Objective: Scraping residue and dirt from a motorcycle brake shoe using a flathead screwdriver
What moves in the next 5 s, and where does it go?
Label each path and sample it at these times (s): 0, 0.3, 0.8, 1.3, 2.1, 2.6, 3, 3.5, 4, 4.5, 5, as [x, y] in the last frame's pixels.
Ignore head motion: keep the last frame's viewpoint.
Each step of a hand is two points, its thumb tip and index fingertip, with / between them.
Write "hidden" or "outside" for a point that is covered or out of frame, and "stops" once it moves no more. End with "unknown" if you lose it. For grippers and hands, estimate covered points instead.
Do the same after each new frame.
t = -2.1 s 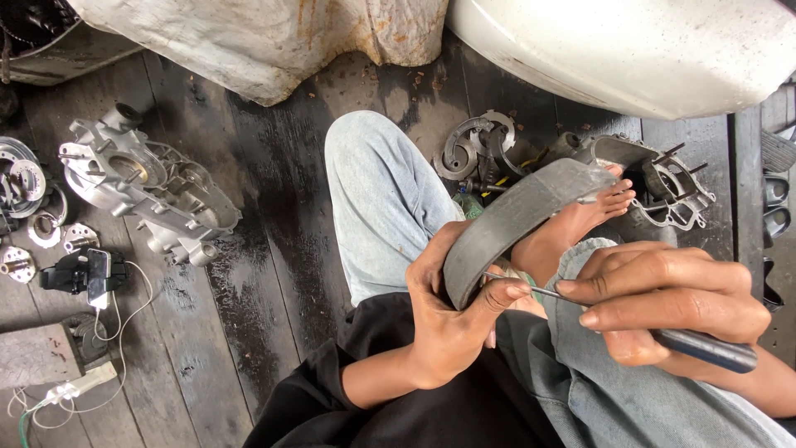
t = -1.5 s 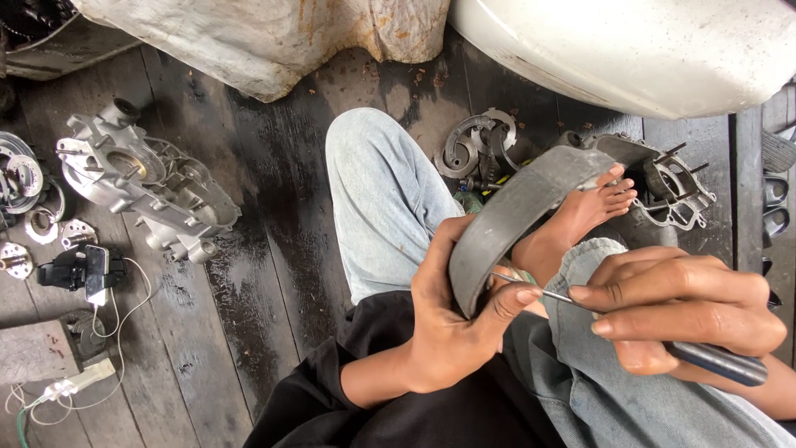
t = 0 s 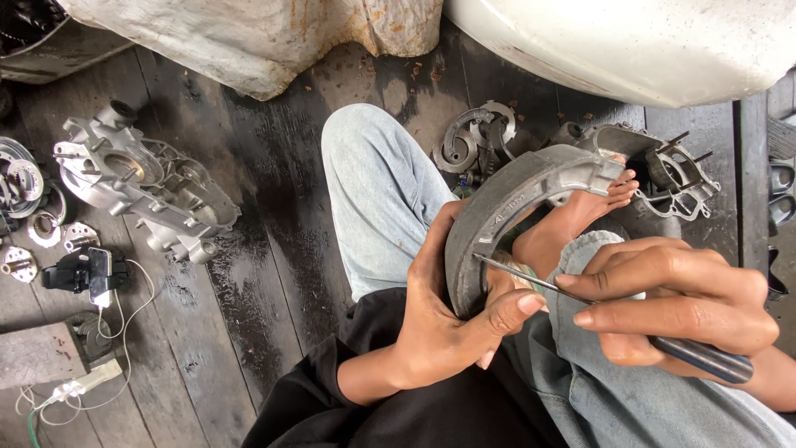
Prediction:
dark-handled flathead screwdriver: [616, 314] [613, 316] [609, 324] [600, 321] [604, 318] [603, 327] [612, 311] [619, 312] [611, 325] [617, 326] [597, 335]
left hand: [538, 296]/[505, 220] [540, 298]/[507, 222] [531, 291]/[499, 218] [442, 248]/[502, 218] [450, 246]/[504, 213] [449, 243]/[502, 213] [462, 241]/[511, 197] [457, 247]/[504, 203] [449, 249]/[505, 216] [455, 253]/[509, 231] [440, 244]/[508, 229]
right hand: [604, 340]/[587, 313] [599, 347]/[582, 318] [588, 351]/[570, 318] [577, 361]/[561, 322] [574, 352]/[561, 312] [573, 353]/[557, 310] [585, 336]/[575, 300] [593, 341]/[582, 307] [587, 346]/[577, 319] [588, 350]/[574, 317] [578, 358]/[557, 325]

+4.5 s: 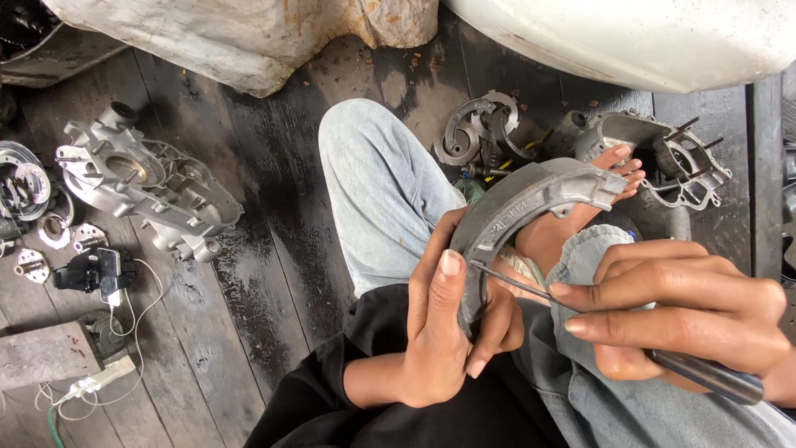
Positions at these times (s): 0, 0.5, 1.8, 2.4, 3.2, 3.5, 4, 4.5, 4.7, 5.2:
curved gray brake shoe: [500, 212] [494, 206] [502, 222] [504, 232] [513, 239] [510, 237] [506, 226] [502, 225] stops
dark-handled flathead screwdriver: [617, 327] [596, 337] [609, 343] [612, 347] [598, 343] [600, 339] stops
left hand: [448, 256]/[505, 231] [434, 246]/[504, 228] [503, 272]/[510, 239] [506, 282]/[517, 236] [514, 287]/[515, 249] [512, 285]/[506, 265] [520, 286]/[511, 242] [517, 275]/[502, 267] [518, 281]/[510, 264] [513, 274]/[487, 262]
right hand: [588, 351]/[573, 318] [576, 361]/[555, 327] [589, 371]/[573, 334] [595, 381]/[572, 345] [587, 376]/[587, 360] [583, 368]/[582, 356] [582, 364]/[573, 345] [569, 344]/[572, 340] [573, 351]/[566, 337] [564, 343]/[572, 337]

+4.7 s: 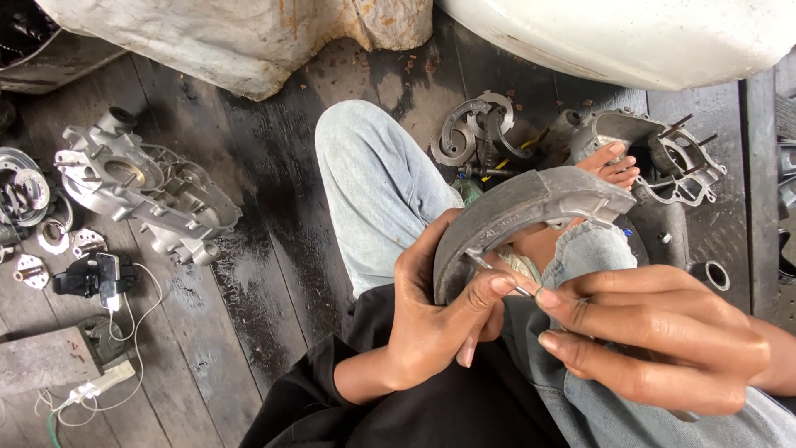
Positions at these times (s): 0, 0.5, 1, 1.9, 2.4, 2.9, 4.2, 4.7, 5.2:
curved gray brake shoe: [493, 217] [492, 215] [485, 206] [493, 193] [498, 201] [491, 197] [507, 209] [505, 218] [505, 219]
dark-handled flathead screwdriver: [587, 333] [586, 328] [584, 325] [587, 323] [579, 323] [570, 343] [572, 311] [560, 326] [558, 342]
left hand: [508, 273]/[501, 258] [504, 267]/[480, 256] [502, 263]/[486, 238] [444, 246]/[463, 192] [443, 238]/[494, 149] [439, 205]/[493, 149] [457, 203]/[522, 178] [457, 200]/[528, 183] [459, 201]/[529, 181]
right hand: [565, 343]/[558, 329] [556, 335]/[563, 328] [564, 345]/[554, 312] [577, 358]/[560, 317] [555, 345]/[542, 316] [540, 357]/[518, 328] [551, 335]/[535, 311] [541, 338]/[523, 319] [550, 332]/[523, 309]

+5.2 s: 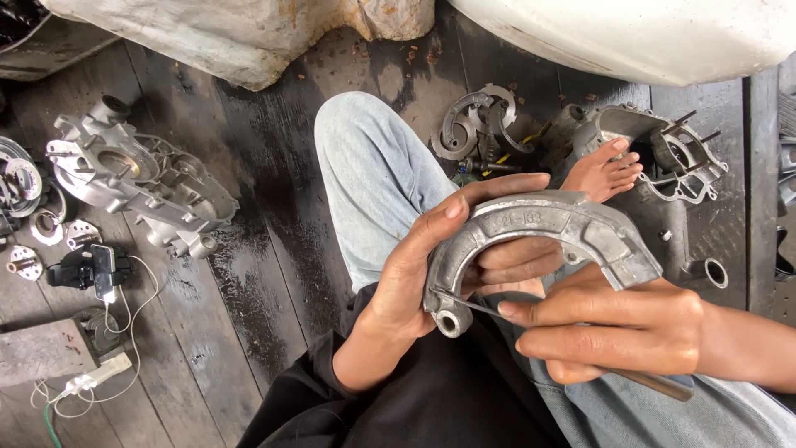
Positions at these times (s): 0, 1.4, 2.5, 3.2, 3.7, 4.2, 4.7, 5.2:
curved gray brake shoe: [512, 218] [517, 238] [501, 208] [504, 204] [502, 206] [507, 206] [488, 188] [477, 189]
dark-handled flathead screwdriver: [562, 341] [573, 350] [582, 319] [576, 339] [590, 316] [581, 341] [579, 330] [569, 330]
left hand: [466, 199]/[537, 178] [508, 234]/[554, 214] [469, 209]/[516, 176] [472, 211]/[514, 175] [473, 213]/[515, 176] [471, 213]/[512, 176] [452, 203]/[489, 157] [456, 215]/[474, 154]
right hand: [554, 330]/[527, 308] [546, 366]/[537, 333] [557, 351]/[536, 311] [552, 344]/[531, 313] [557, 349]/[539, 309] [554, 351]/[533, 315] [551, 337]/[533, 308] [548, 347]/[530, 315]

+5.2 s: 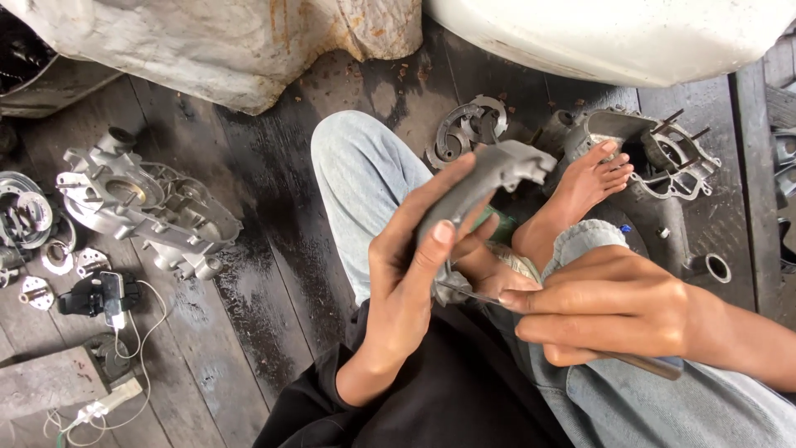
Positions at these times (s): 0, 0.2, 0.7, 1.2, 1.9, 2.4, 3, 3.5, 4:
curved gray brake shoe: [463, 197] [462, 202] [478, 216] [479, 206] [492, 207] [450, 184] [481, 207] [506, 222] [496, 213]
dark-handled flathead screwdriver: [562, 329] [575, 302] [593, 329] [595, 347] [580, 363] [578, 361] [590, 354] [597, 353] [631, 333]
left hand: [442, 222]/[459, 163] [454, 229]/[472, 173] [464, 243]/[484, 183] [452, 236]/[476, 178] [454, 224]/[487, 173] [408, 221]/[430, 158] [424, 238]/[451, 173] [438, 235]/[504, 188] [420, 242]/[487, 181]
right hand: [543, 347]/[524, 316] [552, 329]/[535, 298] [574, 353]/[551, 325] [564, 356]/[548, 346] [551, 380]/[536, 350] [544, 370]/[534, 345] [574, 383]/[547, 347] [583, 382]/[551, 349] [631, 375]/[596, 348]

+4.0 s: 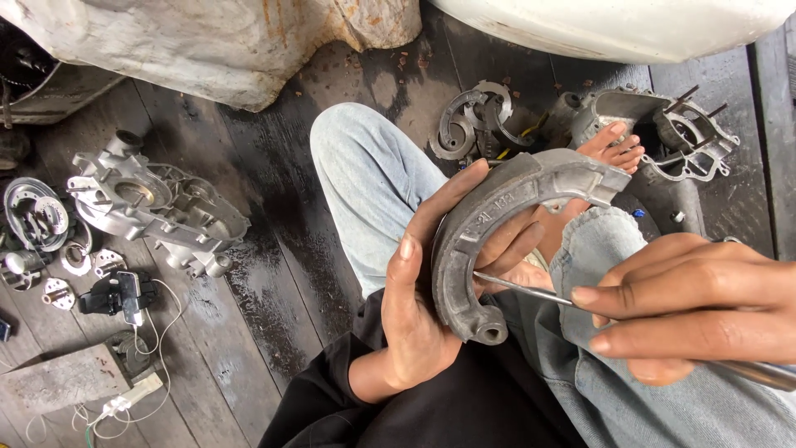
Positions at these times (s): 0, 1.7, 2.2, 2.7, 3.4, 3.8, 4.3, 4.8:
curved gray brake shoe: [488, 204] [541, 233] [523, 228] [523, 235] [578, 193] [577, 198] [537, 284] [513, 247]
dark-handled flathead screwdriver: [632, 324] hidden [787, 154] [783, 171] [631, 248] [625, 257] [586, 286] [566, 225]
left hand: [409, 236]/[479, 171] [482, 273]/[526, 206] [465, 277]/[511, 195] [461, 282]/[506, 202] [571, 260]/[527, 194] [561, 291]/[525, 198] [536, 262]/[551, 166] [541, 255]/[514, 176]

